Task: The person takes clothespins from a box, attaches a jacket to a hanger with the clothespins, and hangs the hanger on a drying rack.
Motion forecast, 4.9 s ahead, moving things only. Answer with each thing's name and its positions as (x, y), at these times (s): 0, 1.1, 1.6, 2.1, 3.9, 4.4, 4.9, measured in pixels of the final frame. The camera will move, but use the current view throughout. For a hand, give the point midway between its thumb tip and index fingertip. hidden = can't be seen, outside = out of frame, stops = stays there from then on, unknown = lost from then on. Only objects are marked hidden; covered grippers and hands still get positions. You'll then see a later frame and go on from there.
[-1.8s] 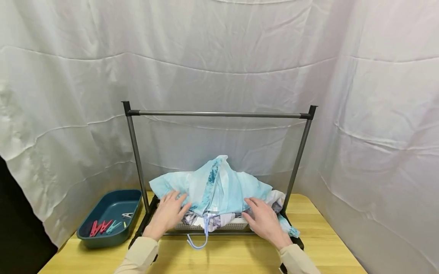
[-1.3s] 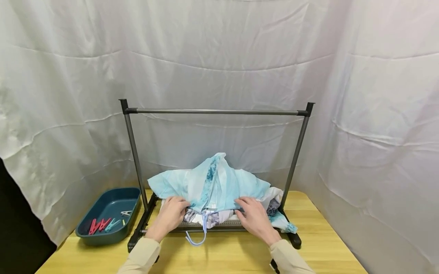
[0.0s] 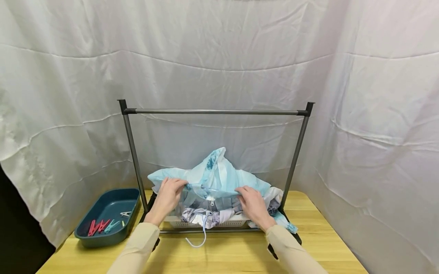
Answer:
left hand: (187, 185) (188, 172) (176, 178) (161, 189) (123, 220) unknown
right hand: (237, 194) (246, 180) (250, 179) stops

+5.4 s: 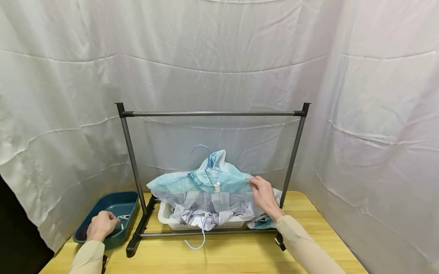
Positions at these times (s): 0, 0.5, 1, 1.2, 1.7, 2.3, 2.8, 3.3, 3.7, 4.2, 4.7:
turquoise jacket on a blue hanger: (212, 181) (212, 181) (212, 180) (212, 180) (212, 180) (212, 180) (212, 180) (217, 180) (224, 180) (198, 176) (200, 176)
teal clothespin: (115, 220) (114, 211) (122, 199) (129, 197) (151, 190) (180, 188) (198, 181) (212, 174) (219, 168) (225, 166) (232, 167)
left hand: (118, 223) (116, 209) (125, 197) (132, 195) (154, 189) (184, 187) (202, 181) (214, 174) (222, 168) (230, 167) (237, 169)

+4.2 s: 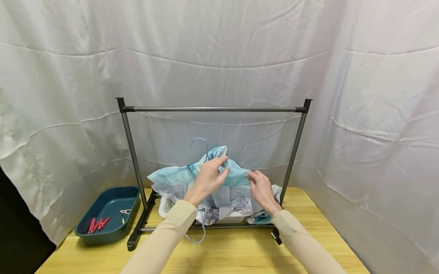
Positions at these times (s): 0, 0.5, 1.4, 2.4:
teal clothespin: (226, 164) (232, 164) (243, 170) (243, 170)
left hand: (231, 164) (237, 166) (246, 172) (242, 170)

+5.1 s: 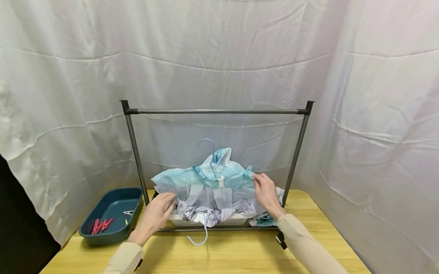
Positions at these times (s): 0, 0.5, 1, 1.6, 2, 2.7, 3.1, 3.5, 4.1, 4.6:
red clothespin: (106, 225) (106, 225) (106, 225) hidden hidden hidden hidden hidden (128, 196) (136, 191)
left hand: (176, 199) (156, 202) (137, 208) (117, 220) (115, 221) (114, 219) (116, 220) (120, 213) (132, 195) (140, 188)

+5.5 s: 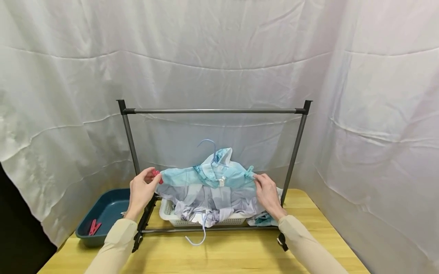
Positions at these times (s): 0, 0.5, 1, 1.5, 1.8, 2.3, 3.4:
red clothespin: (158, 177) (166, 168) (176, 164) (183, 161) (186, 162) (190, 165) hidden
left hand: (160, 171) (169, 165) (179, 165) (185, 161) (188, 163) (191, 164) unknown

